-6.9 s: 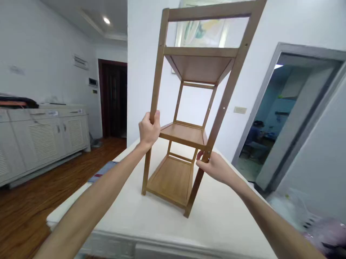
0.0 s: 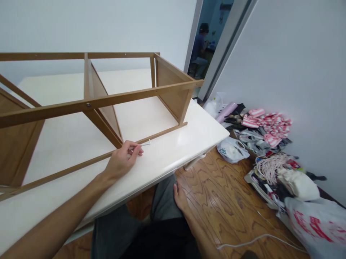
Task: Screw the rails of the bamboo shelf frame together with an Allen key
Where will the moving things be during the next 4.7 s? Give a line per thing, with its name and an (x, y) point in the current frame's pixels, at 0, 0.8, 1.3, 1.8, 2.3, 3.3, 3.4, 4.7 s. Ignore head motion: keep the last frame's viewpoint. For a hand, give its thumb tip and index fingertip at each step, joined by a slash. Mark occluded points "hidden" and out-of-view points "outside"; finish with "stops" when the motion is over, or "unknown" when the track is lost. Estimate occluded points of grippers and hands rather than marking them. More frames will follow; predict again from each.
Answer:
silver Allen key: (144, 144) (148, 144) (188, 128) (197, 101) (193, 97) (189, 90) (187, 88) (199, 76)
small metal screw: hidden hidden (196, 135) (203, 106) (199, 90) (196, 86) (196, 85) hidden
left hand: (141, 148)/(139, 148) (142, 145)/(142, 146) (179, 128)/(176, 126) (192, 96)/(187, 96) (196, 88)/(193, 87) (190, 84)/(187, 84) (189, 83)/(187, 83) (201, 70)/(201, 72)
right hand: (173, 183)/(173, 181) (186, 178)/(184, 176) (197, 137)/(198, 132) (209, 94)/(206, 93) (201, 87)/(201, 87) (197, 84)/(197, 87) (199, 82)/(198, 86) (200, 85)/(203, 82)

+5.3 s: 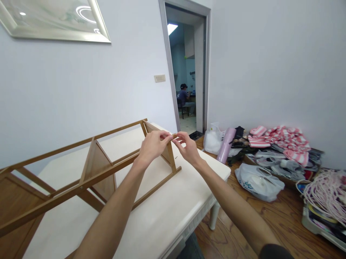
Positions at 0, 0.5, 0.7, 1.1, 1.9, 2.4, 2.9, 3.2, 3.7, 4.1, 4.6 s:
silver Allen key: hidden hidden hidden (183, 132) (185, 136) (184, 135) (176, 138) stops
right hand: (173, 140)/(175, 135) (173, 141)/(173, 142) (179, 142)/(178, 143) (188, 125)/(186, 129) (184, 135)/(184, 133) (187, 136)/(185, 134) (180, 137)/(175, 136) (179, 139)/(179, 136) (179, 139)/(176, 138) (178, 141)/(177, 141) (177, 141)/(177, 141)

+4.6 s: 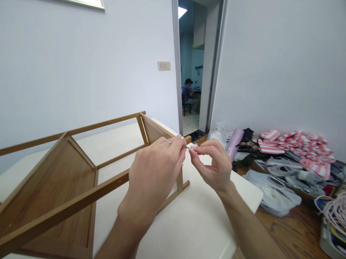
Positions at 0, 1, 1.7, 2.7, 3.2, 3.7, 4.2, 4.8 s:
silver Allen key: (189, 147) (193, 150) (189, 150) (186, 151) (179, 148) (192, 144) (189, 147) (186, 149)
left hand: (180, 147)/(181, 145) (180, 148)/(184, 145) (179, 149)/(185, 148) (175, 155)/(186, 143) (175, 149)/(179, 134) (177, 152)/(183, 143) (169, 152)/(178, 141) (178, 162)/(174, 161)
right hand: (192, 150)/(193, 152) (190, 150)/(191, 153) (191, 163)/(183, 157) (185, 163)/(177, 158) (185, 153)/(180, 148) (197, 136)/(196, 133) (191, 152)/(190, 156) (187, 153)/(180, 163)

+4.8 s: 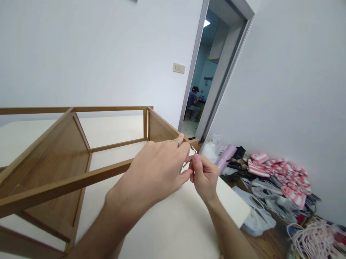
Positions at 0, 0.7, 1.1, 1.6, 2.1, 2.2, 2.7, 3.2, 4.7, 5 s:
left hand: (185, 162)/(182, 160) (185, 153)/(182, 156) (186, 147)/(183, 149) (181, 152)/(185, 146) (181, 151)/(183, 148) (180, 151)/(182, 148) (185, 158)/(178, 164) (178, 154)/(183, 148) (175, 153)/(183, 149) (179, 150)/(184, 147)
right hand: (195, 155)/(184, 164) (193, 157)/(191, 151) (196, 145)/(195, 141) (198, 149)/(196, 140) (195, 149)/(200, 152) (194, 150)/(196, 159) (193, 152)/(186, 164) (189, 154)/(191, 148) (190, 156)/(192, 151) (184, 162)/(185, 158)

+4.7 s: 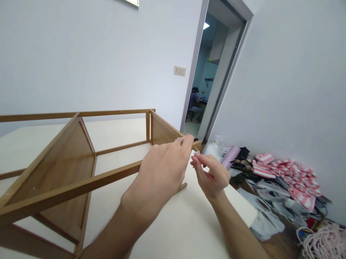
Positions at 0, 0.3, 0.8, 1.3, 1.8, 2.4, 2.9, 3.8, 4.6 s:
left hand: (179, 155)/(187, 152) (183, 152)/(188, 149) (195, 146)/(196, 133) (191, 145)/(195, 140) (190, 154)/(195, 150) (186, 151)/(193, 149) (188, 162)/(191, 158) (184, 158)/(195, 149) (184, 152)/(190, 138)
right hand: (194, 158)/(196, 153) (188, 164)/(189, 160) (191, 161)/(190, 157) (208, 135)/(208, 132) (205, 149)/(202, 161) (196, 152)/(196, 170) (198, 150)/(190, 175) (199, 154)/(189, 175) (196, 151)/(197, 149)

